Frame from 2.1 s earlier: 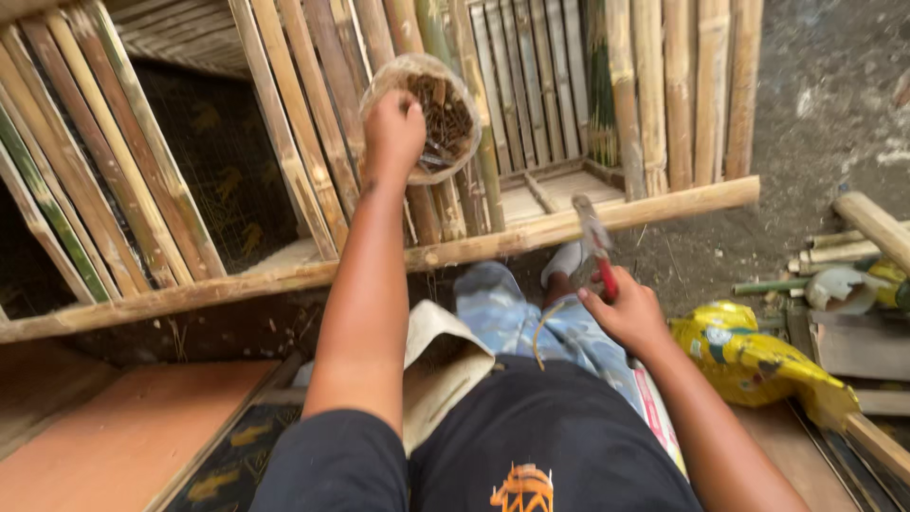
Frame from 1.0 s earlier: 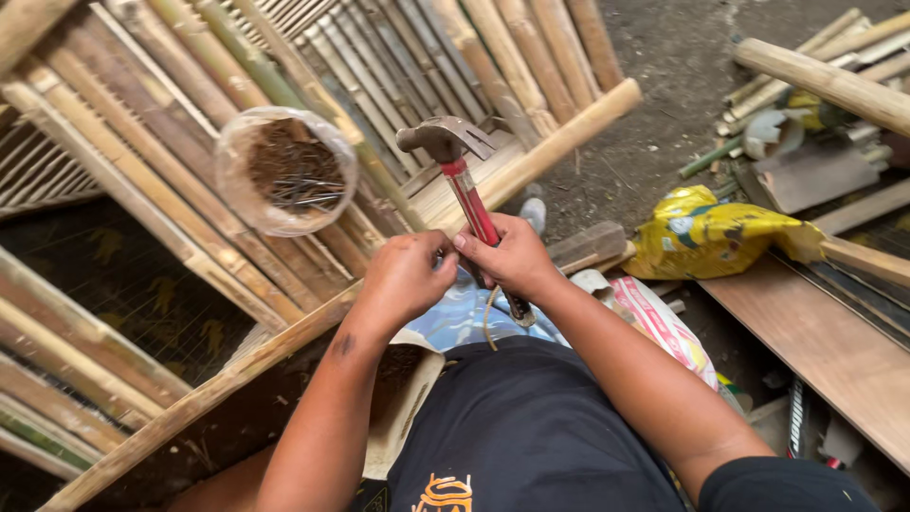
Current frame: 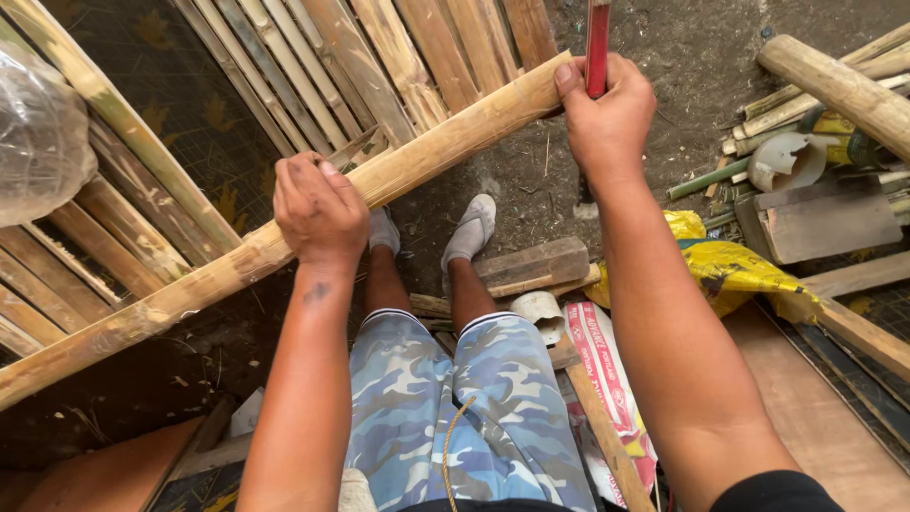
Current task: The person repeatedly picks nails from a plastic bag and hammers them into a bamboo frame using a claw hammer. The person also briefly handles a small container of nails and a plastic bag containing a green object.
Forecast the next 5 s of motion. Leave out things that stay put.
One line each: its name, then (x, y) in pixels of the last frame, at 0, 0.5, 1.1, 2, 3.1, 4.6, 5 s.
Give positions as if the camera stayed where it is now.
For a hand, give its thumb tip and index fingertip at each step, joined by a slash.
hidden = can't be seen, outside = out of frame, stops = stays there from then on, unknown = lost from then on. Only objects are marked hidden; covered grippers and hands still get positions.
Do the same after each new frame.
red-handled claw hammer: (596, 68) (592, 69) (656, 189) (614, 202) (568, 179) (600, 193) (617, 217)
small metal nail: hidden hidden hidden (498, 110) (476, 97) (470, 96) (469, 103)
left hand: (326, 166)/(317, 158) (423, 128)/(425, 120) (534, 89)/(537, 77) (502, 104)/(504, 91) (475, 92)/(474, 85) (473, 87)/(473, 78) (473, 94)/(474, 86)
right hand: (562, 66)/(573, 72) (558, 70)/(564, 75) (646, 234)/(627, 213) (613, 255)/(582, 240) (575, 221)/(567, 246) (593, 239)/(563, 255) (583, 273)/(545, 276)

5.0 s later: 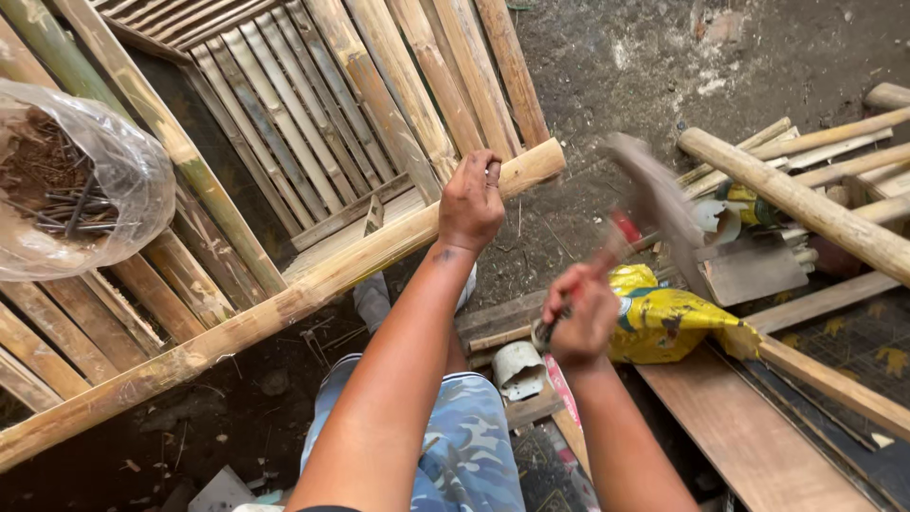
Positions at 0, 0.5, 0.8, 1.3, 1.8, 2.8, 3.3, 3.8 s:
red-handled claw hammer: (614, 245) (588, 287) (566, 273) (497, 327) (528, 380) (494, 336) (466, 338) (449, 313)
left hand: (495, 163)/(496, 158) (494, 167)/(494, 161) (455, 161)/(460, 160) (429, 213)/(435, 205) (436, 221)/(444, 210) (383, 263)/(368, 239) stops
right hand: (595, 286)/(561, 295) (568, 309)/(544, 295) (557, 308)/(531, 304) (488, 363)/(474, 360) (499, 421)/(484, 383) (488, 368)/(473, 376) (467, 366)/(472, 364) (454, 337)/(465, 348)

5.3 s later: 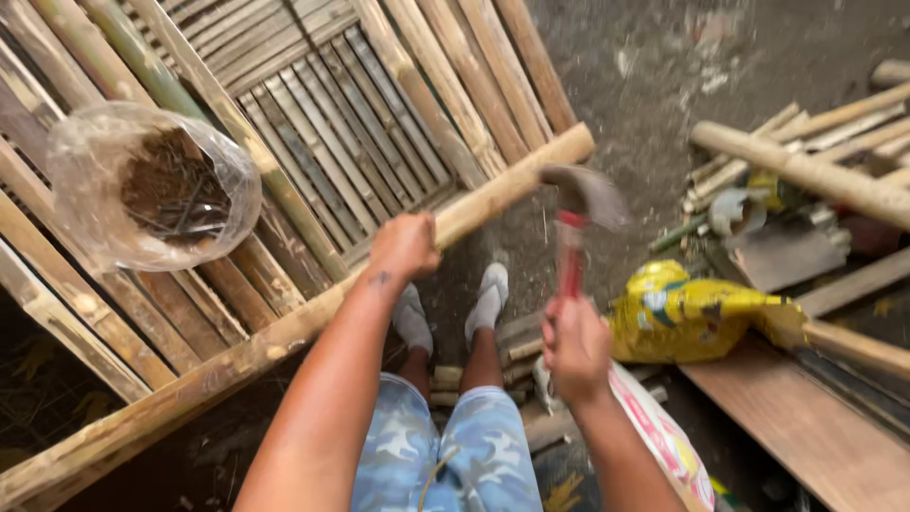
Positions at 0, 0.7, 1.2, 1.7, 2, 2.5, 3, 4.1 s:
red-handled claw hammer: (570, 259) (657, 389) (538, 291) (524, 269) (644, 464) (622, 446) (520, 279) (539, 290)
left hand: (426, 253)/(427, 236) (431, 256)/(429, 244) (433, 257)/(433, 241) (430, 244)/(430, 232) (429, 255)/(432, 242) (429, 256)/(428, 242) (435, 257)/(432, 244) (532, 294)/(539, 272)
right hand: (574, 302)/(551, 308) (522, 346)/(535, 319) (526, 322)/(529, 334) (525, 319)/(517, 339) (540, 398)/(538, 368) (561, 434)/(559, 401) (523, 328)/(525, 339) (533, 336)/(507, 325)

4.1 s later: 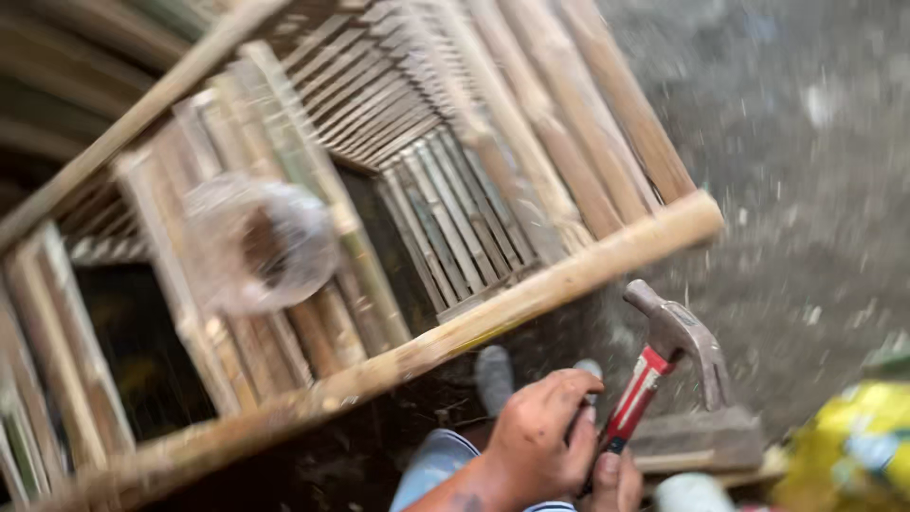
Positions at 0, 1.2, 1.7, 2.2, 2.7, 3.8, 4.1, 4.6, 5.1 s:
red-handled claw hammer: (636, 395) (425, 371) (446, 392) (451, 405) (470, 396) (401, 375) stops
left hand: (588, 411)/(597, 384) (302, 237)/(313, 228) (261, 234)/(276, 232) (314, 250)/(324, 241) (261, 245)/(286, 220) (254, 303)/(266, 302) (229, 258)/(250, 243) (256, 277)/(273, 260) (299, 287)/(296, 270)
right hand: (618, 456)/(590, 429) (403, 423)/(403, 432) (428, 446)/(426, 454) (438, 458)/(434, 464) (453, 451)/(449, 458) (382, 414)/(382, 425) stops

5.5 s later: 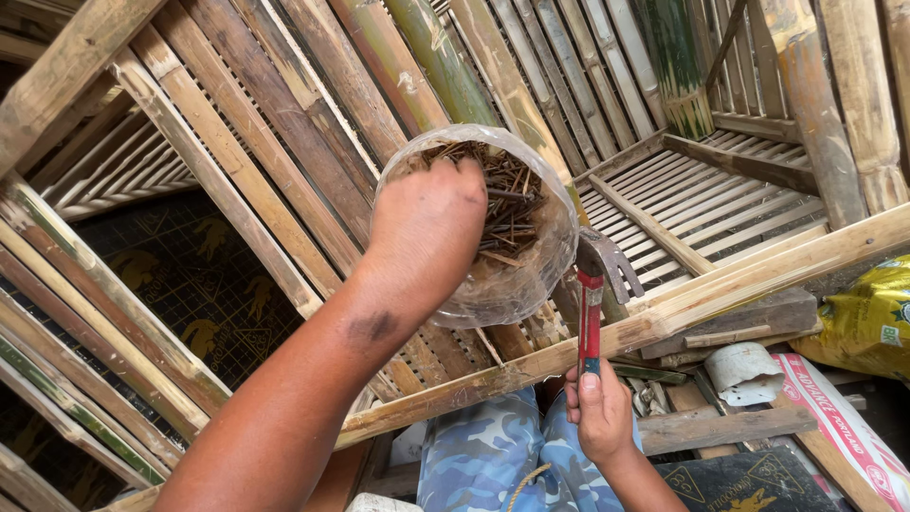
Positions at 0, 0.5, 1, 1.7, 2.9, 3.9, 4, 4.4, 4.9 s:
red-handled claw hammer: (589, 324) (598, 322) (598, 320) (597, 321) (598, 312) (701, 427) (698, 434) (677, 431) (705, 431)
long rusty nail: hidden hidden hidden hidden hidden (590, 344) (588, 331) (601, 336) (617, 342)
left hand: (451, 215)/(450, 185) (520, 227)/(522, 191) (463, 222)/(467, 194) (475, 201)/(486, 174) (519, 245)/(529, 239) (594, 354)/(592, 339) (595, 335)/(596, 325) (634, 285)/(642, 260) (612, 341)/(618, 332)
right hand: (587, 372)/(571, 376) (593, 374)/(576, 376) (593, 372)/(576, 377) (592, 374)/(575, 378) (593, 371)/(575, 372) (704, 491)/(686, 489) (703, 495)/(684, 493) (686, 490)/(669, 491) (715, 503)/(693, 484)

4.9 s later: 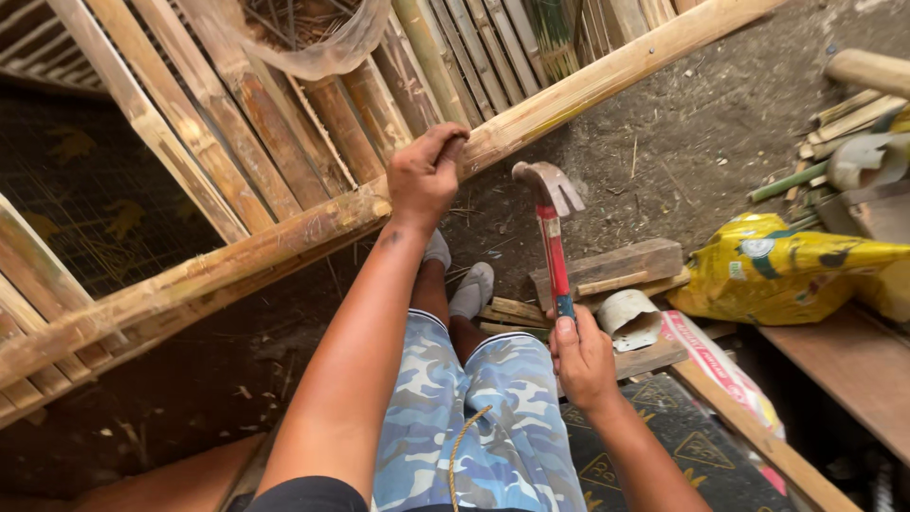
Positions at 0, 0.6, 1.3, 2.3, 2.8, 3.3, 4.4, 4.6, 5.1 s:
red-handled claw hammer: (555, 256) (530, 216) (565, 212) (724, 296) (834, 490) (776, 483) (565, 194) (694, 336) hidden
left hand: (457, 141)/(461, 131) (465, 142)/(465, 135) (464, 164)/(440, 124) (442, 185)/(427, 151) (432, 185)/(427, 150) (424, 179)/(420, 142) (436, 182)/(426, 146) (437, 188)/(427, 160) (467, 183)/(448, 160)
right hand: (563, 318)/(550, 318) (543, 288)/(543, 294) (571, 290)/(561, 304) (617, 378)/(590, 348) (699, 458)/(648, 403) (622, 426)/(593, 386) (564, 262)/(561, 273) (661, 328)/(658, 295) unknown

